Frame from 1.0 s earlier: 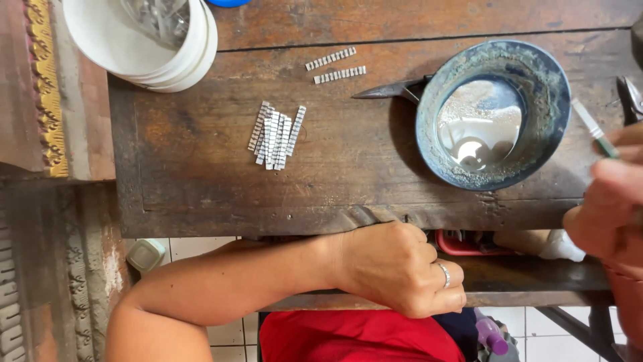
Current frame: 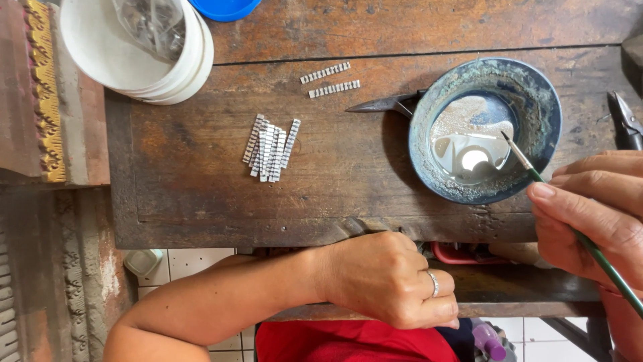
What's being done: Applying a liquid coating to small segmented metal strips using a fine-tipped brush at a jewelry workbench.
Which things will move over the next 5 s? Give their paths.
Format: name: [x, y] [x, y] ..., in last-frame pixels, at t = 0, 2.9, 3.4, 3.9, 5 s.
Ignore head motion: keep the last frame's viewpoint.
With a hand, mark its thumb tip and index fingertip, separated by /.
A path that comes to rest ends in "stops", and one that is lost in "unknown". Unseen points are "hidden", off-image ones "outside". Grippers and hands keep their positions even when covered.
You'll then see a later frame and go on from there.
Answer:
green fine-tipped paintbrush: [575, 228] hidden [605, 222] [577, 224] [608, 194]
left hand: [462, 317]/[430, 301] [314, 154]/[316, 154] [512, 204]/[504, 189] [515, 227]/[496, 206] [473, 195]/[474, 187]

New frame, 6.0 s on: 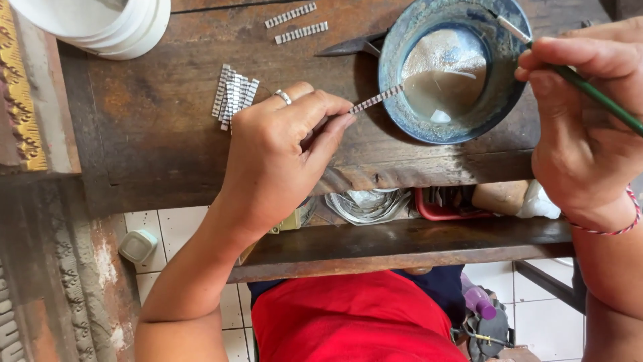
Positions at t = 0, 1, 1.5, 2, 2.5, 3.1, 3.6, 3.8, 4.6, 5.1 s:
green fine-tipped paintbrush: [578, 82] [569, 72] [562, 80] [573, 82] [593, 68] [627, 31] [621, 33] [628, 31] [628, 41] [630, 34]
segmented silver metal strip: [376, 100] [380, 101] [390, 109] [389, 102] stops
left hand: [348, 113]/[347, 115] [354, 116]/[349, 121] [359, 115]/[358, 116] [360, 118]/[358, 120] [359, 118]/[359, 121] [358, 122]/[359, 118] stops
right hand: [544, 68]/[548, 47] [548, 74]/[575, 64] [529, 87]/[587, 40] [541, 88]/[591, 79] [554, 59]/[548, 53] [572, 32]/[597, 25] [558, 31]/[582, 32] [567, 30]/[591, 26] [562, 29]/[573, 35] [565, 31]/[595, 31]

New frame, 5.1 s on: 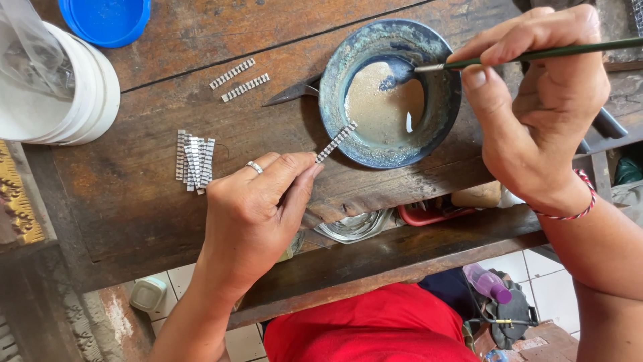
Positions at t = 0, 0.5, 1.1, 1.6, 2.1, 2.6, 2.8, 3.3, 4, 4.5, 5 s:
green fine-tipped paintbrush: [532, 55] [522, 59] [523, 58] [524, 60] [519, 65] [517, 66] [517, 66] [518, 67] [497, 56] [516, 57] [511, 61]
right hand: [476, 59]/[503, 55] [466, 61]/[489, 62] [466, 67]/[493, 60] [462, 67]/[493, 59] [458, 72]/[481, 69] [460, 72]/[484, 69] [458, 72]/[482, 69] [459, 73]/[480, 71] [469, 62]/[505, 48] [455, 63]/[483, 57] [448, 62]/[477, 59]

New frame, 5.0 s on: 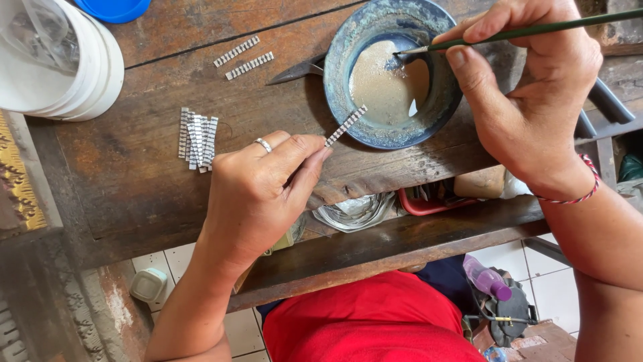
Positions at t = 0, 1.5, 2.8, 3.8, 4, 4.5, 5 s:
green fine-tipped paintbrush: [518, 33] [517, 49] [495, 106] [493, 106] [492, 106] [495, 106] [535, 47]
right hand: [455, 37]/[484, 32] [474, 58]/[509, 44] [424, 106]/[444, 106] [421, 109]/[440, 106] [422, 108]/[440, 105] [422, 107]/[442, 105] [472, 45]/[500, 42]

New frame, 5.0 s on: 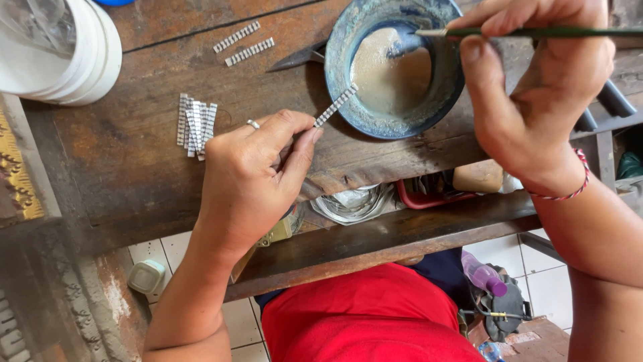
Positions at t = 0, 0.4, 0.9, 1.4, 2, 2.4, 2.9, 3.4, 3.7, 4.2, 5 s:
green fine-tipped paintbrush: [537, 32] [527, 21] [518, 27] [516, 38] [529, 26] [512, 37] [514, 36] [499, 107] [496, 107] stops
right hand: [474, 30]/[503, 27] [461, 25]/[484, 22] [452, 29]/[475, 26] [469, 47]/[494, 43] [468, 27]/[491, 20] [451, 36]/[470, 36] [467, 42]/[503, 29] [425, 96]/[438, 105] [423, 94]/[434, 105] stops

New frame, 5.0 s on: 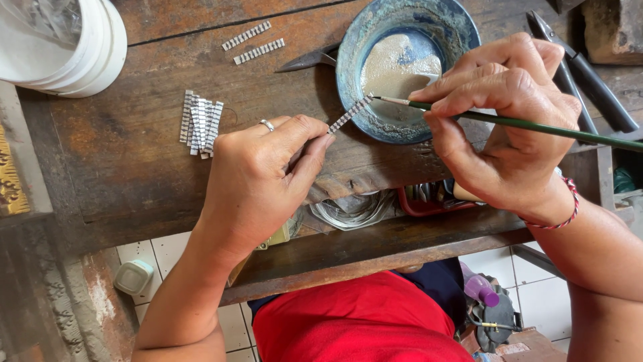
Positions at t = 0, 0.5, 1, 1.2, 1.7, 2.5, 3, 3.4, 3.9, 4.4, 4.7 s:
green fine-tipped paintbrush: [507, 121] [508, 121] [508, 121] [508, 121] [554, 32] [536, 47] [516, 134] [508, 143] [503, 141] stops
right hand: [434, 100]/[444, 113] [433, 100]/[445, 113] [435, 99]/[444, 114] [435, 98]/[445, 113] [500, 36]/[547, 26] [468, 50]/[504, 40] [440, 112]/[450, 121] [429, 108]/[436, 124] [427, 107]/[431, 120] stops

